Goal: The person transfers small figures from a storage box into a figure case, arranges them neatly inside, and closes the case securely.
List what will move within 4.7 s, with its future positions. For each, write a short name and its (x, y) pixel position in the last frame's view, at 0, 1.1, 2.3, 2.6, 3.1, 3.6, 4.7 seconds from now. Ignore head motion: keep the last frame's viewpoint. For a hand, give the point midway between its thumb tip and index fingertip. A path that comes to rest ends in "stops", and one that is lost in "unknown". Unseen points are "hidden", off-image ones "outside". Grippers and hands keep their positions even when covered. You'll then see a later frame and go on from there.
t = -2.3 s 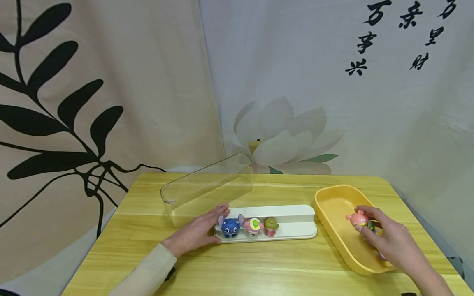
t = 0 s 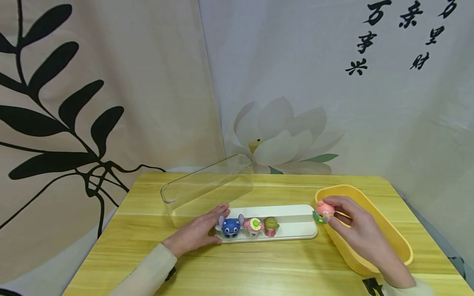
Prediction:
pink and green pig figure: (324, 212) (301, 215) (291, 222) stops
right hand: (318, 209) (295, 212) (284, 220) (282, 222) (282, 223) (281, 224) (304, 215)

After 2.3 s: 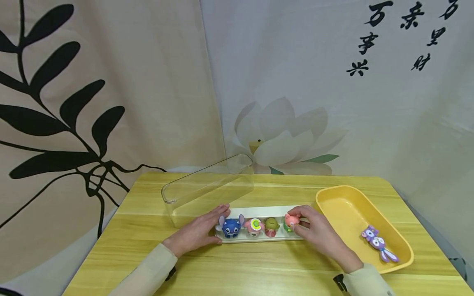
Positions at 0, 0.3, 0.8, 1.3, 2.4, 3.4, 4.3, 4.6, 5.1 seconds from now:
purple rabbit figure: (378, 243) (378, 243) (378, 243) (378, 243) (378, 243) (378, 243) (378, 243) (376, 236) (370, 236)
right hand: (284, 221) (283, 222) (283, 224) (281, 224) (304, 216) (354, 215) (360, 223) (359, 224) (354, 229)

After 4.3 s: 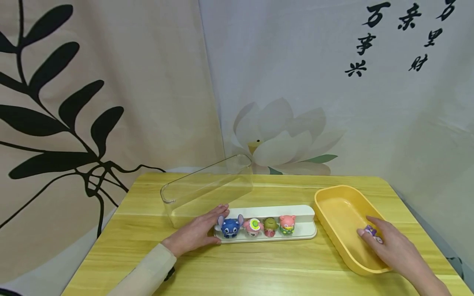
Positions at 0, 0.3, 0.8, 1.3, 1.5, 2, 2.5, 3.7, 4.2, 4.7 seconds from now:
purple rabbit figure: (373, 235) (372, 235) (367, 235) (357, 229) (350, 227) (348, 228) (349, 228) (356, 219) (352, 214) (341, 211)
right hand: (358, 223) (357, 224) (353, 229) (342, 226) (337, 226) (347, 220) (348, 226) (350, 220) (347, 214) (337, 212)

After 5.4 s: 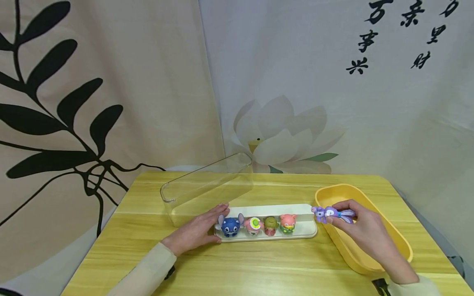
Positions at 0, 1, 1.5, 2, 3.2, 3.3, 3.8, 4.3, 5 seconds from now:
purple rabbit figure: (330, 214) (317, 220) (308, 220) (307, 221) (304, 219) (304, 219) (307, 216) stops
right hand: (325, 214) (312, 222) (306, 222) (304, 222) (303, 215) (305, 213) (317, 207) (320, 206) (311, 206)

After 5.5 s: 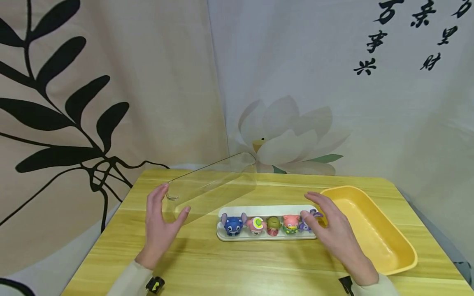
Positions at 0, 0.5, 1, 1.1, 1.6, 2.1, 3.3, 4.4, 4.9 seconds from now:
clear plastic case lid: (211, 187) (211, 187) (211, 187) (211, 187) (212, 181) (219, 170) (246, 180) (272, 191) (277, 199)
left hand: (175, 195) (173, 189) (172, 186) (174, 187) (175, 185) (176, 179) (185, 186) (213, 193) (223, 198)
right hand: (299, 203) (277, 199) (270, 196) unknown

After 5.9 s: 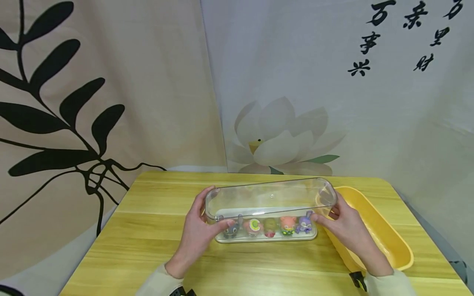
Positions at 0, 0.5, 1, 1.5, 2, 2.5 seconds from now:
clear plastic case lid: (270, 206) (269, 207) (268, 208) (267, 211) stops
right hand: (313, 201) (310, 201) (309, 202) (307, 207) (302, 209) (300, 211)

